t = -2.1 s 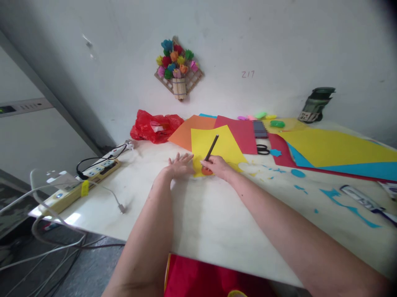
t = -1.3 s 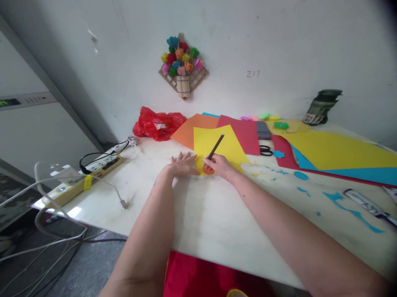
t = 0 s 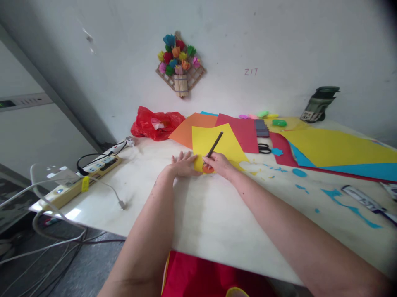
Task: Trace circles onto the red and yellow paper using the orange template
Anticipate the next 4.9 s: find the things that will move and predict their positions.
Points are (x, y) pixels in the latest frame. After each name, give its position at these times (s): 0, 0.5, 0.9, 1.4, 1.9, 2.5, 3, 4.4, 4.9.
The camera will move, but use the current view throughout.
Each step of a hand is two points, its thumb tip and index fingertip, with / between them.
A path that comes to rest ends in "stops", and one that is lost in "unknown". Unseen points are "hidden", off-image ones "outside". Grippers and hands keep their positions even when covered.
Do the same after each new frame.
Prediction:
black pencil: (213, 147) (214, 147) (215, 146) (227, 160) (226, 163) (226, 163) (226, 162) (219, 162) (218, 160)
right hand: (203, 158)/(204, 160) (203, 157)/(204, 160) (204, 156)/(205, 159) (213, 162)/(211, 155) (214, 168)/(210, 159) (217, 169)/(210, 159) (217, 169)/(210, 159) (208, 165)/(202, 162) (206, 161)/(201, 160)

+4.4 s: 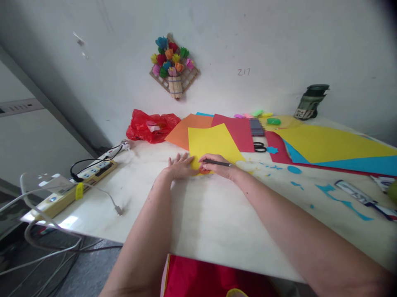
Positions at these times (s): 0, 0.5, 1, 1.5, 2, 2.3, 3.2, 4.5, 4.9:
black pencil: (215, 163) (215, 161) (214, 159) (213, 155) (213, 154) (213, 154) (213, 154) (217, 151) (213, 152)
right hand: (204, 166)/(199, 163) (202, 162)/(197, 161) (201, 161)/(197, 164) (200, 161)/(201, 163) (200, 161)/(201, 163) (201, 160)/(201, 163) (201, 161)/(201, 164) (203, 156)/(202, 159) (199, 159)/(200, 162)

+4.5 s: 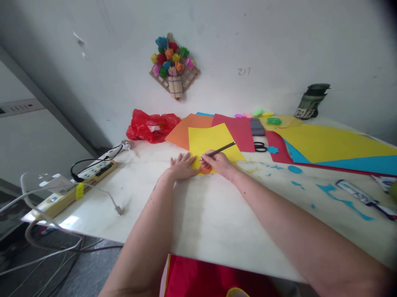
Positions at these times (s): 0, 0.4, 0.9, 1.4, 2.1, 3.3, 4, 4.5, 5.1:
black pencil: (218, 151) (213, 152) (212, 154) (208, 150) (204, 150) stops
right hand: (203, 156)/(202, 159) (200, 158)/(200, 161) (200, 163)/(200, 164) stops

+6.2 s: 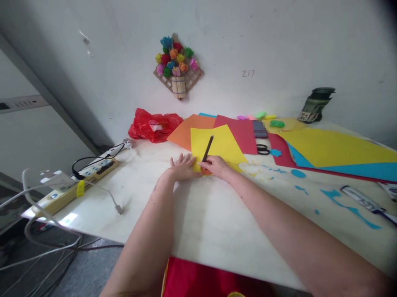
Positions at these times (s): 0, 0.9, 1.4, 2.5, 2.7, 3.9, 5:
black pencil: (207, 151) (214, 149) (215, 149) (209, 151) (208, 151) (222, 144) (211, 149)
right hand: (199, 164)/(201, 166) (205, 158)/(206, 160) (205, 158)/(207, 161) (200, 163)/(201, 165) (200, 164)/(202, 165) (211, 153)/(211, 159) (201, 159)/(202, 163)

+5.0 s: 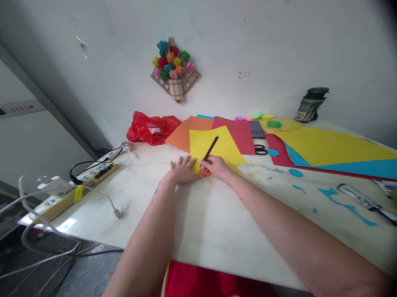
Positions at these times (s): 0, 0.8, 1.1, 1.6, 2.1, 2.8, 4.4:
black pencil: (210, 150) (206, 152) (205, 153) (206, 151) (206, 151) (224, 145) (225, 155)
orange paper circle template: (205, 173) (205, 173) (205, 173) (205, 173) (205, 173) (205, 173) (208, 153)
right hand: (200, 161)/(201, 165) (199, 165)/(201, 168) (198, 165)/(201, 168) (198, 165)/(201, 168) (198, 165)/(201, 168) (210, 152)/(210, 156) (212, 153)/(213, 159)

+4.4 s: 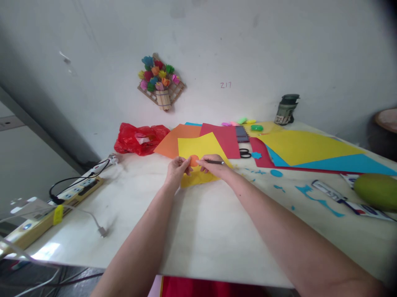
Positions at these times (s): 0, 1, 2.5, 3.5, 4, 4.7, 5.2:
black pencil: (211, 162) hidden (220, 160) (215, 164) (212, 165) (210, 168) (209, 168)
orange paper circle template: (194, 161) hidden (206, 160) (202, 168) (200, 169) (200, 172) (199, 173)
yellow paper sheet with traced circles: (202, 157) (204, 159) (220, 158) (216, 158) stops
left hand: (191, 158)/(187, 163) (179, 161)/(175, 161) (196, 163)/(191, 155) (194, 163)/(196, 158) (193, 165)/(196, 160) (192, 164)/(194, 160) (193, 169)/(194, 159)

